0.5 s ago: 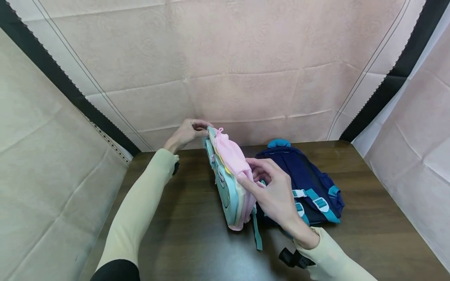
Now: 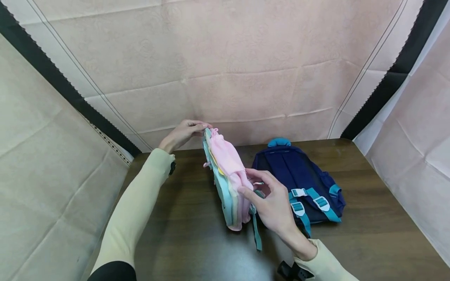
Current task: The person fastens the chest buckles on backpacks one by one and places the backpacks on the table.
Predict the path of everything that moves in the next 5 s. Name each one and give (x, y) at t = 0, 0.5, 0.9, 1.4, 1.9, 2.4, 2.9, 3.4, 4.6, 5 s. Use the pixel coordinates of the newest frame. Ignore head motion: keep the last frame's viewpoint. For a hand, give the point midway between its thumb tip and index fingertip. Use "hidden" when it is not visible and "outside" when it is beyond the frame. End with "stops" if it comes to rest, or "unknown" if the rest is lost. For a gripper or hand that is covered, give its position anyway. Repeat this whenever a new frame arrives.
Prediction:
pink and teal cartoon backpack: (228, 180) (226, 180) (225, 181) (221, 183) (218, 185) (213, 187) (209, 188) (204, 190) stops
left hand: (208, 127) (206, 128) (203, 130) (201, 133) (199, 138) (197, 144) (193, 148) (190, 152) (183, 162) (183, 163)
right hand: (239, 180) (239, 188) (238, 197) (234, 205) (232, 208) (229, 212) (226, 212) (224, 218) (232, 214) (231, 212)

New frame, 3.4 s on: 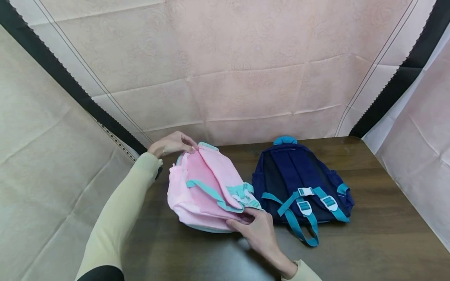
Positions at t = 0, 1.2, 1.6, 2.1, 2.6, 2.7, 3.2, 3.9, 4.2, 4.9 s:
left hand: (195, 151) (188, 160) (188, 161) (188, 161) (189, 160) (189, 160) (201, 162) (216, 188) (213, 193) (211, 193)
right hand: (230, 217) (237, 213) (236, 211) (234, 210) (233, 209) (233, 209) (235, 203) (224, 195) (221, 197) (214, 199)

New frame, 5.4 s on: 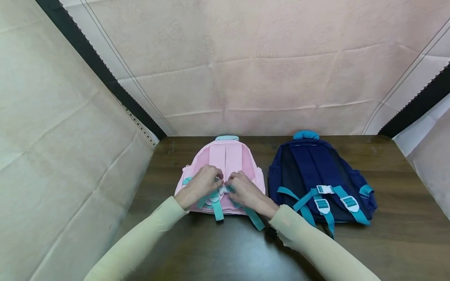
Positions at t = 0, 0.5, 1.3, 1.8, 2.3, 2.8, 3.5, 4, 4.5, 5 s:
right hand: (225, 191) (225, 191) (225, 189) (228, 184) (229, 179) stops

